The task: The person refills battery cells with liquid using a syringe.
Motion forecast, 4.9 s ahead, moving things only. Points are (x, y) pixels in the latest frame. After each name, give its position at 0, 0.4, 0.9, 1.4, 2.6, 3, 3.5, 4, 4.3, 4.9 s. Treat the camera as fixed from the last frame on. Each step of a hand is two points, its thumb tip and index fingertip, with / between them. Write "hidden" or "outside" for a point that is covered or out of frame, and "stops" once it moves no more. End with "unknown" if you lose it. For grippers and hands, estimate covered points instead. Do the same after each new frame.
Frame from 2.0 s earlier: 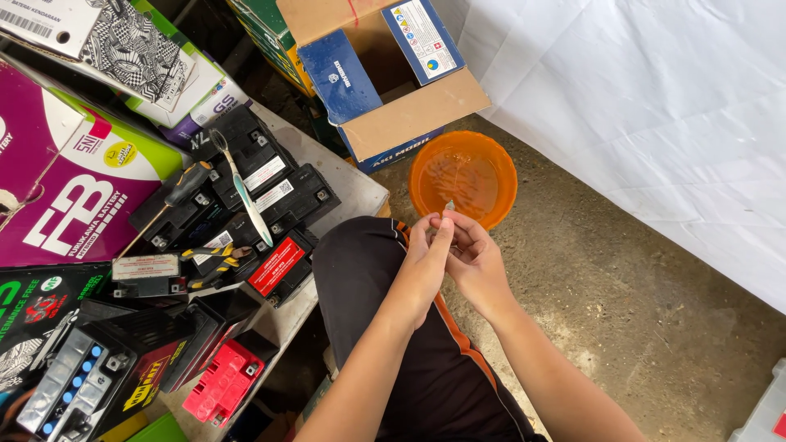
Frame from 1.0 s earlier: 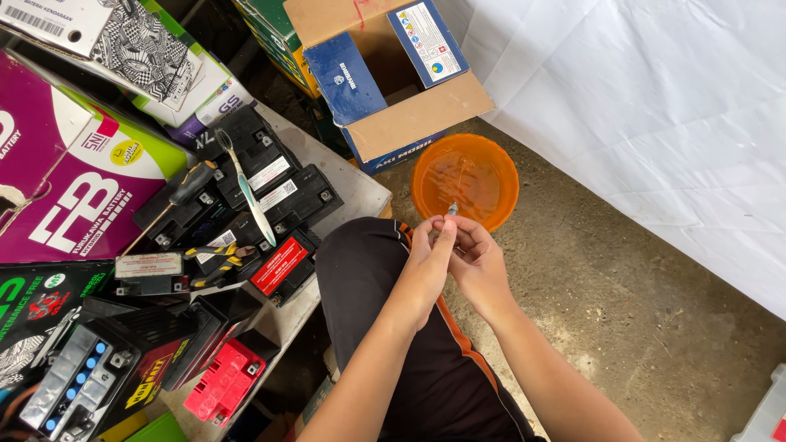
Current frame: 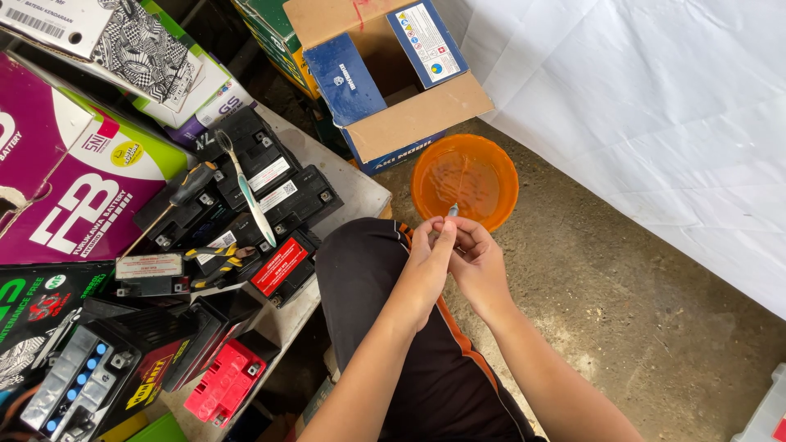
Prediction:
clear plastic syringe: (450, 222) (450, 223) (449, 224) (435, 226) (178, 342) outside outside outside outside outside
left hand: (451, 219)/(442, 218) (452, 221)/(443, 220) (451, 223)/(442, 221) (435, 237)/(437, 221) outside outside (111, 436)/outside (100, 434)/outside (96, 437)/outside (88, 441)/outside
right hand: (437, 247)/(446, 218) (437, 246)/(446, 218) (437, 245)/(446, 219) (431, 252)/(444, 220) (213, 305)/(188, 283) outside outside outside outside outside

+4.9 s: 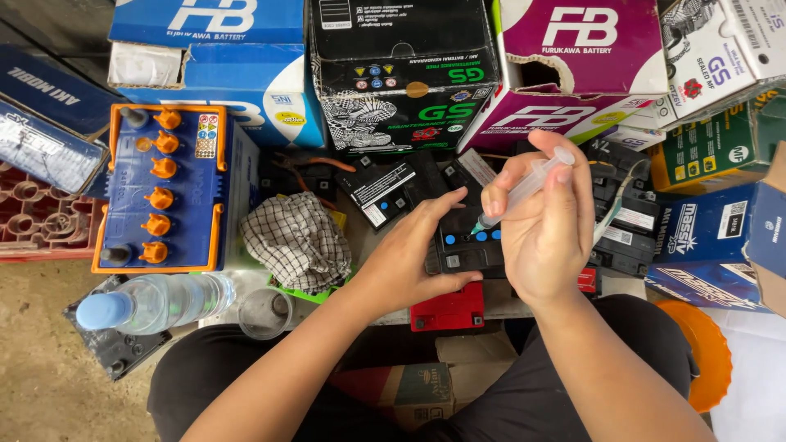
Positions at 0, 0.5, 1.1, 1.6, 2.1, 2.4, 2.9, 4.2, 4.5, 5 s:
clear plastic syringe: (523, 189) (518, 187) (521, 185) (523, 183) (523, 181) (523, 181) (522, 179) (522, 179) (525, 177) (534, 175)
left hand: (472, 284)/(461, 192) (472, 283)/(461, 190) (475, 282)/(464, 190) (475, 283)/(466, 192) (474, 282)/(466, 191) (475, 283)/(466, 193) (475, 283)/(465, 192) (480, 282)/(472, 195) (485, 232)/(492, 214) (499, 233)/(493, 207)
right hand: (566, 169)/(538, 135) (559, 165)/(530, 154) (566, 159)/(530, 156) (568, 155)/(533, 153) (573, 153)/(533, 154) (572, 151)/(531, 155) (571, 149)/(528, 153) (574, 144)/(526, 150) stops

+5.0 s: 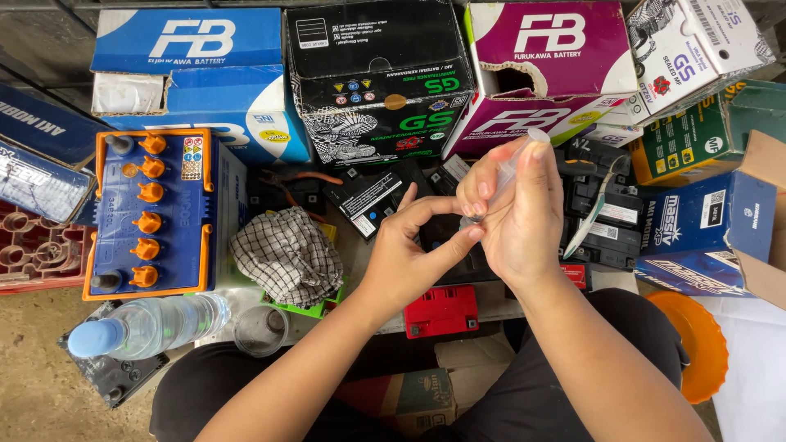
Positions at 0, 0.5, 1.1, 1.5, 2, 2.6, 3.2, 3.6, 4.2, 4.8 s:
right hand: (541, 145)/(496, 155) (538, 142)/(498, 154) (545, 138)/(509, 125) (544, 140)/(509, 125) (547, 140)/(509, 128) (555, 156)/(514, 146) (554, 149)/(516, 136) (553, 140)/(517, 127) (555, 133)/(522, 117) (553, 123)/(517, 108)

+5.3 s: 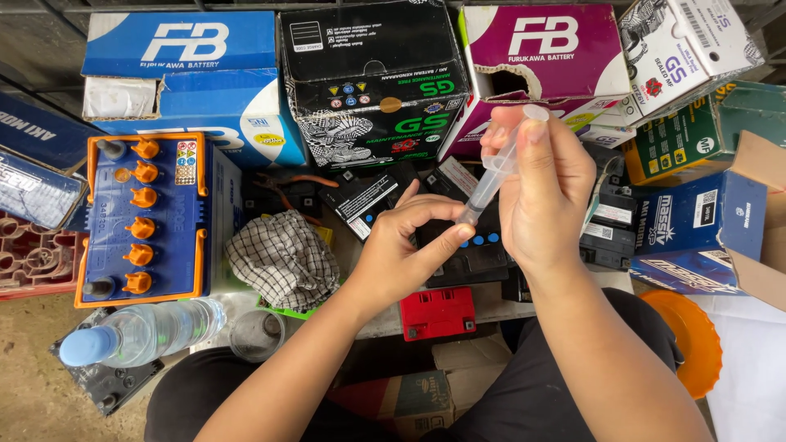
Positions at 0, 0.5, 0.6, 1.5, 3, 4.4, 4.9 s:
clear plastic syringe: (500, 167) (495, 165) (494, 164) (499, 159) (515, 168) (527, 190) (526, 189)

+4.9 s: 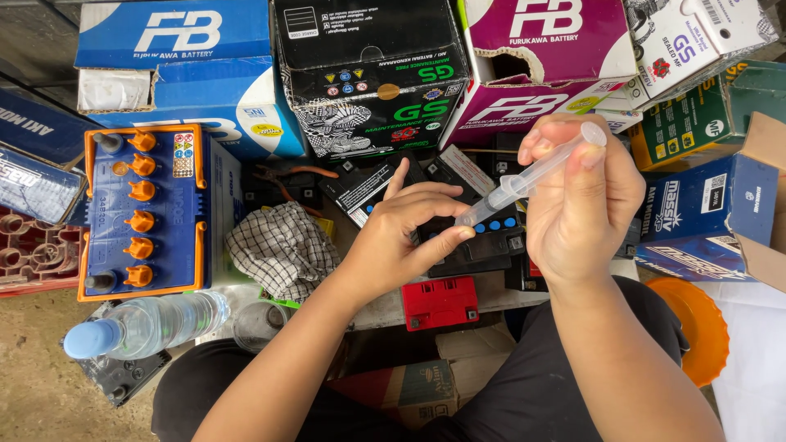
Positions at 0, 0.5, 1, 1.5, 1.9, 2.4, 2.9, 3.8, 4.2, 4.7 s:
right hand: (590, 150)/(547, 139) (591, 149)/(550, 134) (594, 146)/(553, 131) (596, 145)/(553, 130) (600, 142)/(555, 127) (601, 141)/(557, 125) (603, 140)/(558, 124) (608, 140)/(566, 120) stops

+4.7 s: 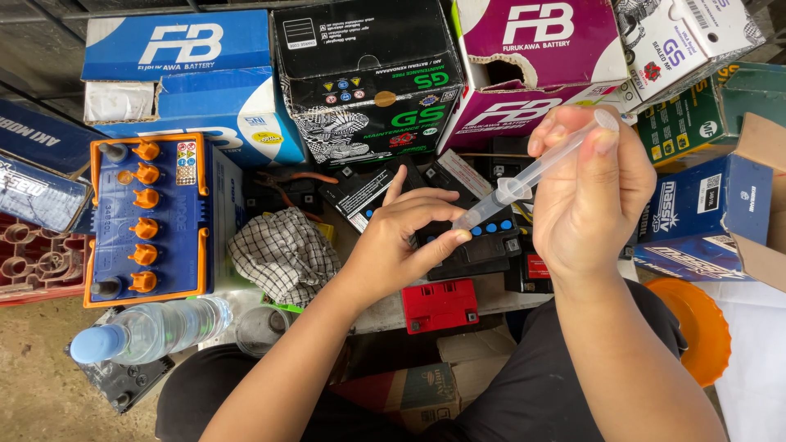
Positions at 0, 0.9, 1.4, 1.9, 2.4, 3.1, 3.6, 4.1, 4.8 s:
right hand: (605, 137)/(563, 121) (608, 134)/(565, 119) (612, 135)/(570, 120) (613, 135)/(572, 117) (614, 135)/(572, 117) (619, 132)/(576, 115) stops

